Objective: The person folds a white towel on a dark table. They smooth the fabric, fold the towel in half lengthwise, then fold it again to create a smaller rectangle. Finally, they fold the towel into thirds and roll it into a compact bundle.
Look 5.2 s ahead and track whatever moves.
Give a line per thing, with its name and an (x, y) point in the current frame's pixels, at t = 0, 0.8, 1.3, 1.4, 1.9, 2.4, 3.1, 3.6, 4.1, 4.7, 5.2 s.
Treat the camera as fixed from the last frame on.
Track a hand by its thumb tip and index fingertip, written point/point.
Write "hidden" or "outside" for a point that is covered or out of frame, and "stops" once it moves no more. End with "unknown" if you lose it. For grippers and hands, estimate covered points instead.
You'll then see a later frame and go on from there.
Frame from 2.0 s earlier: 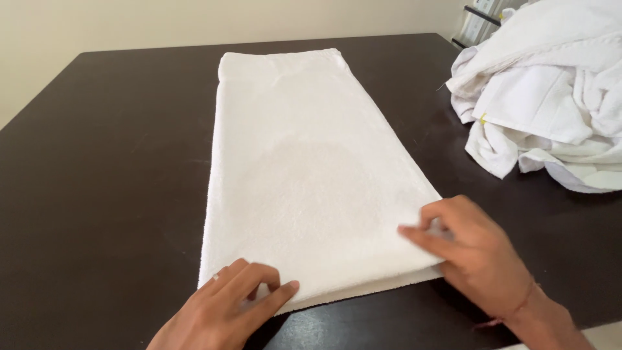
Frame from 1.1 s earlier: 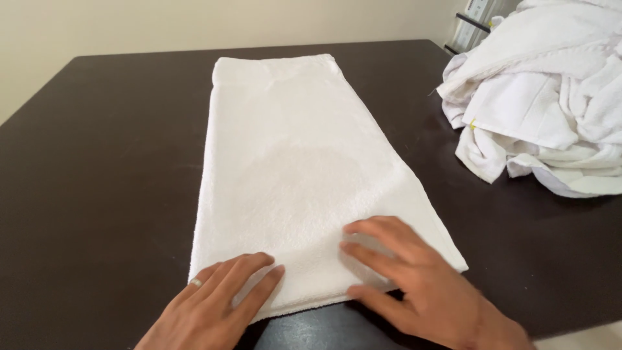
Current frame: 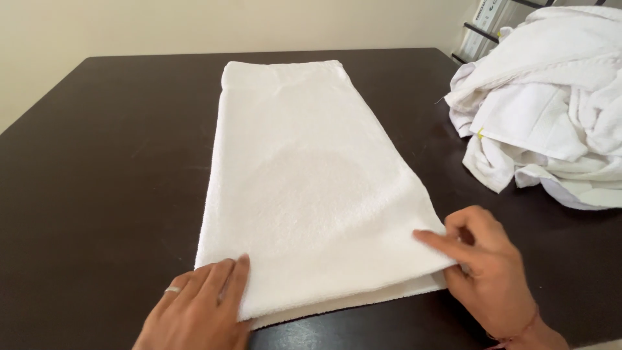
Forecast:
white folded towel: (304, 175) (305, 176) (309, 169) (309, 170) (307, 169) (310, 177) (312, 175) (309, 161) stops
left hand: (253, 312)/(244, 258) (407, 241)/(407, 223) (420, 266)/(426, 247) (418, 271)/(421, 259) (440, 286)/(410, 296) (442, 279)/(433, 268) (318, 145)/(322, 145) (335, 157)/(330, 133) (306, 143)/(299, 127) (275, 144)/(267, 124) (288, 145)/(257, 121)
right hand: (445, 266)/(406, 234) (424, 212)/(407, 210) (396, 134)/(370, 151) (396, 122)/(369, 144) (379, 132)/(374, 124) (380, 138)/(403, 108) (386, 133)/(393, 116) (324, 142)/(329, 136) (319, 118)/(320, 126) (312, 131)/(327, 107) (347, 127)/(362, 106)

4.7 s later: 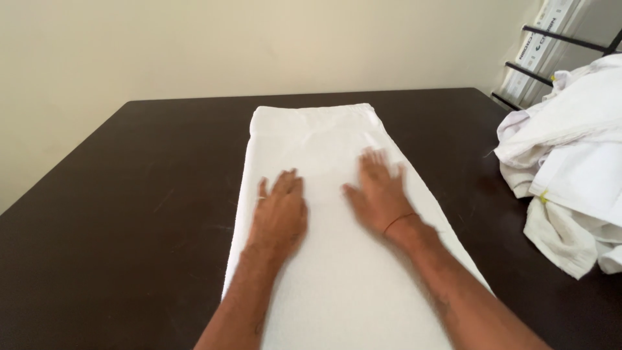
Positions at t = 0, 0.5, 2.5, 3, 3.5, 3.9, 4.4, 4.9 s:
white folded towel: (335, 222) (335, 222) (327, 213) (334, 216) (302, 205) (284, 174) (292, 179) (298, 189)
left hand: (306, 204)/(297, 180) (321, 207)/(287, 177) (270, 186)/(255, 183) (266, 164)/(261, 149) (188, 180)/(157, 159) (167, 207)/(146, 182) (151, 209)/(133, 195) (137, 211)/(117, 204)
right hand: (346, 189)/(362, 161) (385, 184)/(400, 159) unknown

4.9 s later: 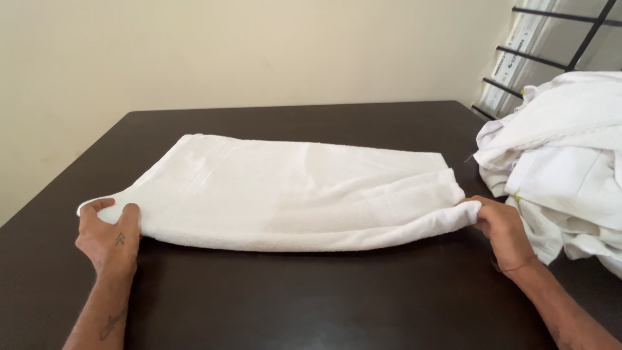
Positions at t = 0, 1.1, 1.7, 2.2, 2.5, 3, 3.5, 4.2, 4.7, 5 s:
white folded towel: (292, 190) (293, 199) (284, 219) (282, 215) (286, 210) (294, 215) (288, 216) (295, 211) stops
left hand: (131, 213)/(110, 206) (109, 218)/(79, 219) (112, 235)/(71, 218) (119, 216)/(102, 200) (314, 218)/(305, 194) (381, 261)/(382, 249) (372, 261)/(379, 241) (309, 226)/(266, 188) (285, 200)/(279, 183) (299, 178)/(278, 157)
right hand: (480, 204)/(457, 206) (447, 192)/(445, 183) (431, 178)/(440, 165) (426, 185)/(453, 169) (433, 198)/(448, 182) (441, 208)/(463, 189) (449, 215)/(470, 173) (382, 213)/(390, 178) (339, 195)/(346, 173) (370, 172)/(376, 155)

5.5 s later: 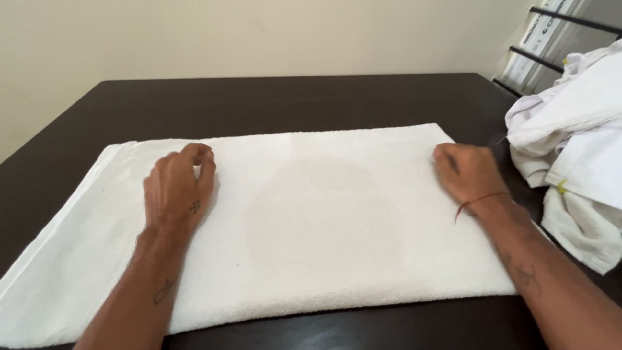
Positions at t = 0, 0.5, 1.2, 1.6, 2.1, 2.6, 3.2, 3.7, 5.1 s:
left hand: (213, 162)/(205, 159) (307, 239)/(275, 223) (338, 347)/(303, 240) (288, 329)/(261, 236) (231, 294)/(184, 232) outside/(331, 285) outside/(336, 322) (244, 291)/(221, 307) (48, 301)/(8, 334)
right hand: (436, 154)/(436, 155) (370, 219)/(375, 219) outside/(349, 250) (395, 322)/(384, 238) (463, 276)/(468, 225) outside/(335, 335) outside/(390, 333) (444, 267)/(478, 300) (457, 248)/(471, 214)

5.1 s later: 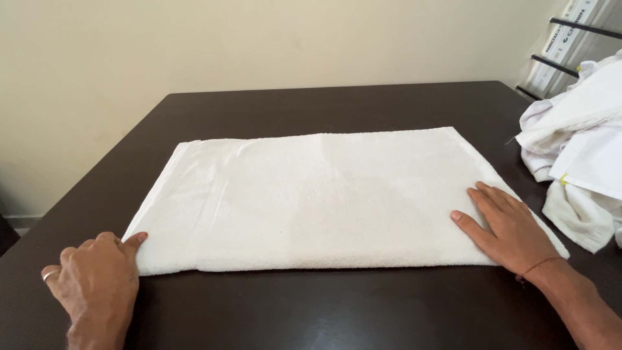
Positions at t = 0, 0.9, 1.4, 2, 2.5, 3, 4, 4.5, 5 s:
left hand: (140, 239)/(113, 261) (175, 192)/(173, 173) (182, 174)/(188, 152) (189, 165)/(185, 135) (251, 156)/(227, 139) (269, 150)/(267, 138) (281, 143)/(267, 135) (330, 195)/(306, 162) (226, 227)/(210, 190)
right hand: (457, 218)/(473, 192) (460, 222)/(478, 195) (460, 223)/(477, 196) (459, 223)/(476, 194) (460, 223)/(475, 192) (359, 193)/(365, 170) (413, 132)/(417, 133) (353, 190)/(360, 164) (461, 205)/(477, 175)

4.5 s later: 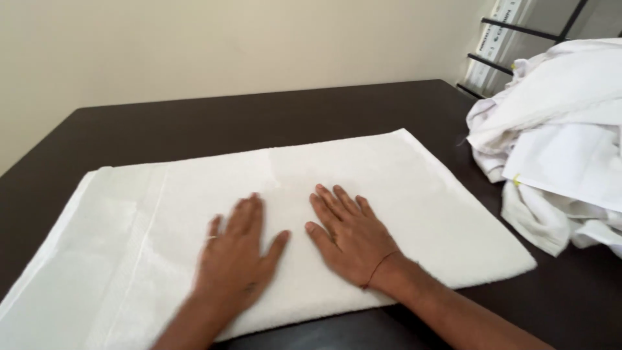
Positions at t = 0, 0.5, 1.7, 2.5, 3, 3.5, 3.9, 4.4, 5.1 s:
white folded towel: (267, 228) (267, 228) (267, 228) (273, 239) (255, 214) (253, 189) (260, 210) (258, 271) (277, 248)
left hand: (287, 235)/(257, 198) (164, 289)/(141, 245) (206, 332)/(186, 260) (61, 341)/(91, 300) outside outside outside outside (71, 189)/(61, 179)
right hand: (312, 227)/(318, 195) (426, 230)/(439, 195) (445, 260)/(447, 215) (514, 278)/(461, 240) (519, 189)/(508, 181) (621, 67)/(580, 90) (546, 77)/(533, 105) (542, 133)/(538, 163) (438, 131)/(451, 137)

